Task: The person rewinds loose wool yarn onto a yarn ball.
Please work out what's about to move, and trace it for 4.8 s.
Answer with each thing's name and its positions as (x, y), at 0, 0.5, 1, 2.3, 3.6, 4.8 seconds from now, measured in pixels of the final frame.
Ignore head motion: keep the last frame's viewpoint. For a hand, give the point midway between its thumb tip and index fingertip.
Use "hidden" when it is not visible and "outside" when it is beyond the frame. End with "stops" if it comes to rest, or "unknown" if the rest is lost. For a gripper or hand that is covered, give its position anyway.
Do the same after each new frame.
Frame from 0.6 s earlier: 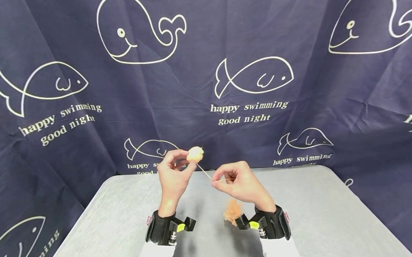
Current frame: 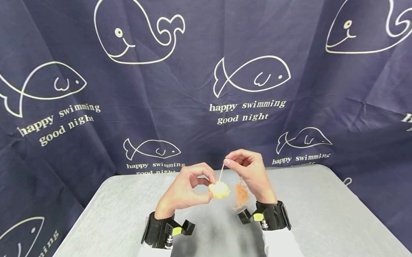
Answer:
pale yellow yarn ball: (220, 190) (192, 154) (210, 192) (207, 187) (209, 180) (198, 155)
tangle of loose orange-yellow yarn: (241, 195) (227, 210) (236, 188) (240, 190) (240, 198) (227, 211)
left hand: (211, 191) (188, 158) (205, 191) (202, 188) (204, 182) (190, 156)
right hand: (223, 162) (209, 180) (224, 163) (228, 161) (229, 159) (208, 173)

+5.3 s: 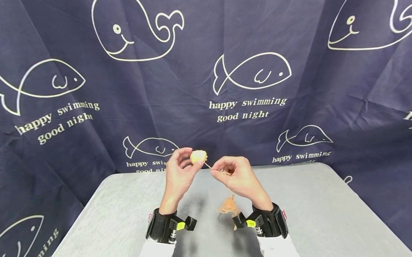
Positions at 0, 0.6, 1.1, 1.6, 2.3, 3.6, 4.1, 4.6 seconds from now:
pale yellow yarn ball: (199, 157) (212, 188) (206, 165) (204, 166) (202, 158) (199, 187) (188, 148) (192, 164)
tangle of loose orange-yellow yarn: (229, 206) (236, 200) (230, 200) (234, 204) (230, 208) (241, 196) (235, 205) (235, 205)
left hand: (196, 158) (211, 190) (203, 169) (203, 169) (198, 161) (195, 188) (184, 152) (189, 166)
right hand: (210, 174) (225, 162) (215, 169) (217, 169) (212, 168) (230, 154) (212, 180) (230, 159)

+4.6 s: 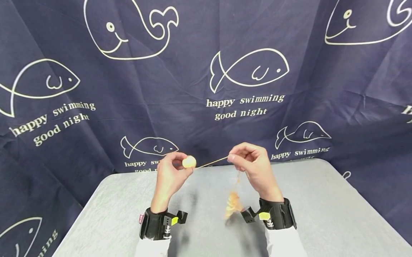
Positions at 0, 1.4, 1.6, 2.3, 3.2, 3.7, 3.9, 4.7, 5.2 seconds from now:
pale yellow yarn ball: (189, 163) (189, 158) (194, 171) (200, 169) (204, 178) (216, 193) (208, 167) (207, 181) (204, 165)
tangle of loose orange-yellow yarn: (233, 203) (229, 206) (229, 201) (234, 194) (233, 190) (236, 181) (231, 188) (236, 186) (228, 193)
left hand: (187, 165) (187, 161) (192, 173) (194, 172) (201, 181) (211, 195) (202, 171) (204, 184) (197, 167)
right hand: (227, 158) (215, 168) (225, 156) (218, 163) (225, 154) (225, 154) (216, 166) (220, 162) (212, 171)

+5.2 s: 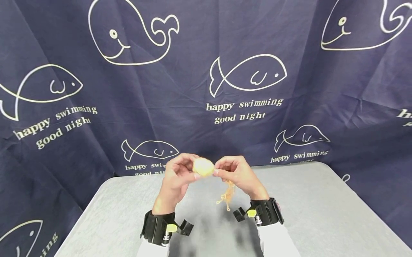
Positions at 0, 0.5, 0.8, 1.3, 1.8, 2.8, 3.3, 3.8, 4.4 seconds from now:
pale yellow yarn ball: (203, 167) (189, 161) (203, 189) (198, 188) (188, 153) (203, 200) (190, 155) (203, 191) (196, 179)
tangle of loose orange-yellow yarn: (228, 195) (235, 196) (225, 187) (235, 181) (230, 193) (241, 179) (229, 201) (241, 186) (237, 185)
left hand: (197, 169) (185, 164) (200, 192) (193, 190) (184, 158) (197, 201) (186, 160) (199, 194) (189, 182)
right hand: (212, 173) (215, 184) (220, 170) (225, 165) (216, 188) (228, 158) (214, 188) (229, 159) (223, 169)

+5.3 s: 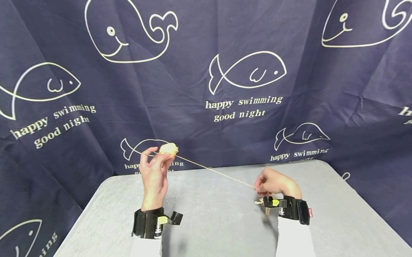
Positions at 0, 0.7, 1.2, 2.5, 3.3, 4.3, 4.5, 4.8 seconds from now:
pale yellow yarn ball: (169, 150) (187, 153) (196, 157) (196, 168) (187, 157) (187, 157) (189, 164) (190, 165)
tangle of loose orange-yellow yarn: (265, 202) (250, 194) stops
left hand: (159, 152) (178, 156) (186, 157) (191, 168) (181, 156) (181, 156) (184, 160) (187, 161)
right hand: (258, 194) (229, 186) (203, 168) (229, 151) (235, 179) (210, 173) (214, 166) (217, 166)

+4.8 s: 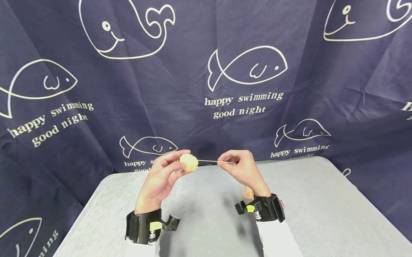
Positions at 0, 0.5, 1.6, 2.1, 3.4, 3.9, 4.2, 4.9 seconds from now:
pale yellow yarn ball: (189, 163) (189, 154) (216, 185) (185, 145) (198, 166) (183, 146) (190, 154) (197, 185)
tangle of loose orange-yellow yarn: (248, 193) (248, 193) (241, 195) (235, 194) (234, 185) (229, 198) (236, 193) (237, 181)
left hand: (186, 159) (187, 153) (214, 184) (181, 147) (194, 167) (179, 147) (189, 155) (195, 185)
right hand: (216, 164) (211, 175) (225, 157) (213, 170) (222, 159) (208, 177) (212, 168) (221, 156)

